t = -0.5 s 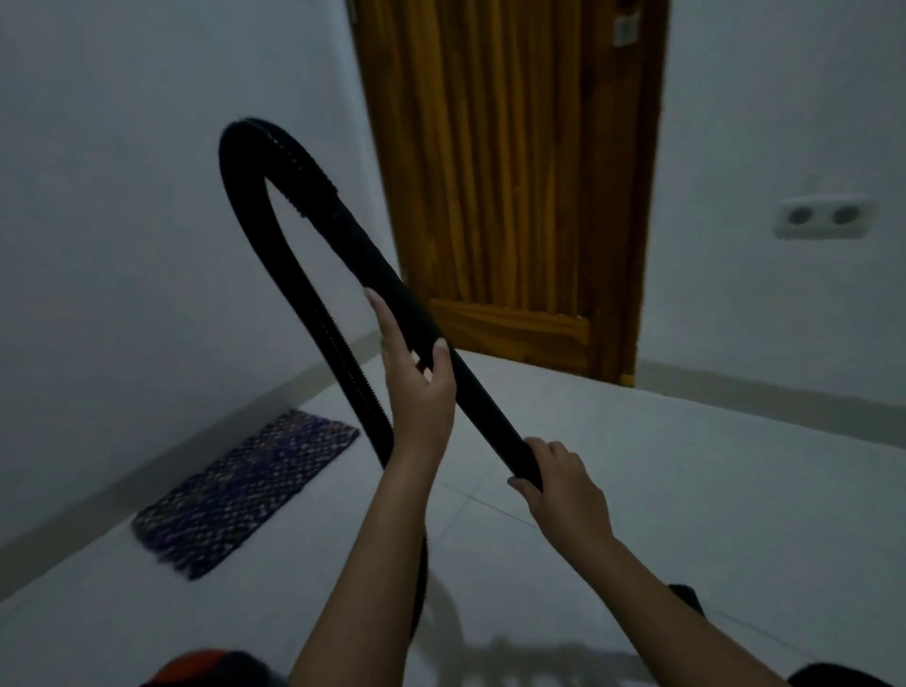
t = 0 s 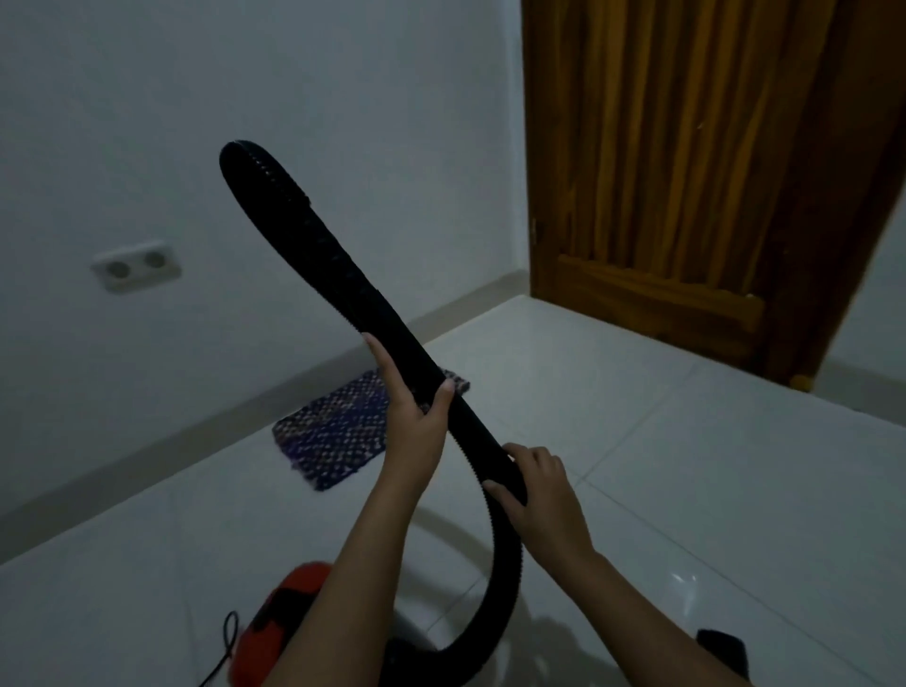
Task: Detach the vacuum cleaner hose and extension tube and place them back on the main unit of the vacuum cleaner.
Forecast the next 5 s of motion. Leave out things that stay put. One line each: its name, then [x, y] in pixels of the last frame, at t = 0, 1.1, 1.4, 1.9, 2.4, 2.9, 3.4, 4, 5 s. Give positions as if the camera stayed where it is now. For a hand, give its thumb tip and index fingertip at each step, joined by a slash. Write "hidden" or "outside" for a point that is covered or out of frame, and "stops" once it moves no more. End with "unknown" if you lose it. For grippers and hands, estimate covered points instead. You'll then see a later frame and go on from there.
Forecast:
black vacuum hose and extension tube: [411, 361] [374, 365] [380, 379] [322, 398] [311, 440] [310, 461] [303, 459] [281, 311] [331, 170]
red and black vacuum cleaner main unit: [304, 637] [304, 637] [304, 637] [304, 637] [304, 637] [304, 637] [303, 649] [285, 523] [293, 330]
left hand: [450, 375]/[371, 321] [397, 385]/[329, 349] [404, 408]/[326, 350] [316, 401]/[239, 368] [227, 583]/[230, 577] [268, 598]/[266, 600] [306, 639]/[322, 579] [313, 461]/[317, 452] [309, 311]/[308, 302]
right hand: [487, 473]/[494, 446] [412, 379]/[410, 368] [400, 444]/[430, 367] [350, 464]/[372, 385] [335, 485]/[342, 420] [333, 503]/[335, 442] [334, 502]/[332, 437] [304, 346]/[305, 300] [326, 211]/[343, 180]

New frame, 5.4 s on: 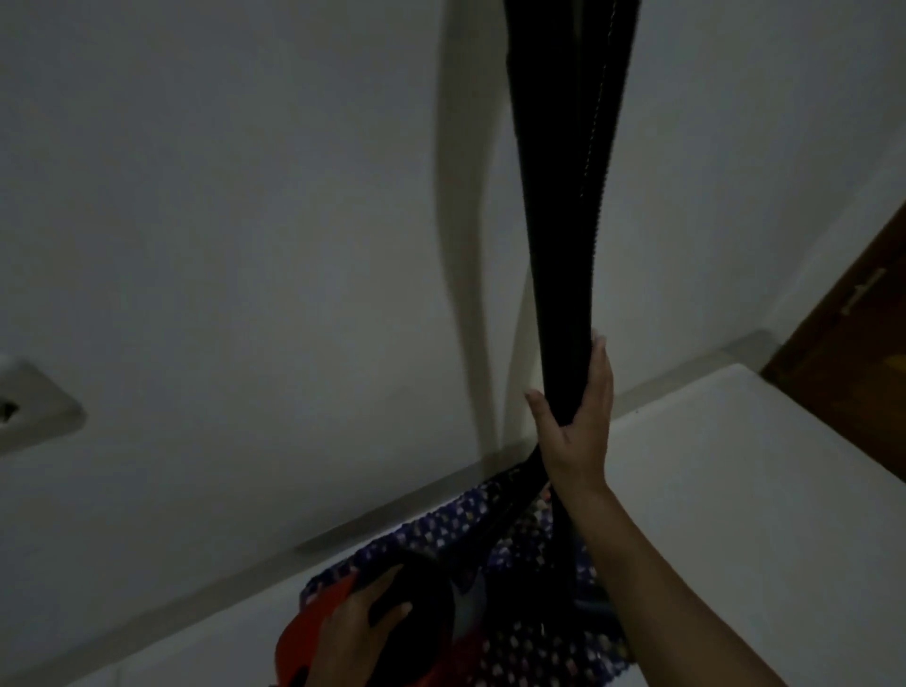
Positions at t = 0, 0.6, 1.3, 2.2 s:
black vacuum hose and extension tube: [563, 241] [501, 375] [537, 396] [541, 367]
red and black vacuum cleaner main unit: [389, 630] [399, 661] [399, 661] outside
left hand: [428, 603]/[407, 552] [413, 596]/[404, 553] [414, 597]/[406, 556] [398, 621]/[374, 572]
right hand: [534, 380]/[604, 327] [503, 484]/[545, 419] [512, 472]/[551, 422] [520, 505]/[568, 437]

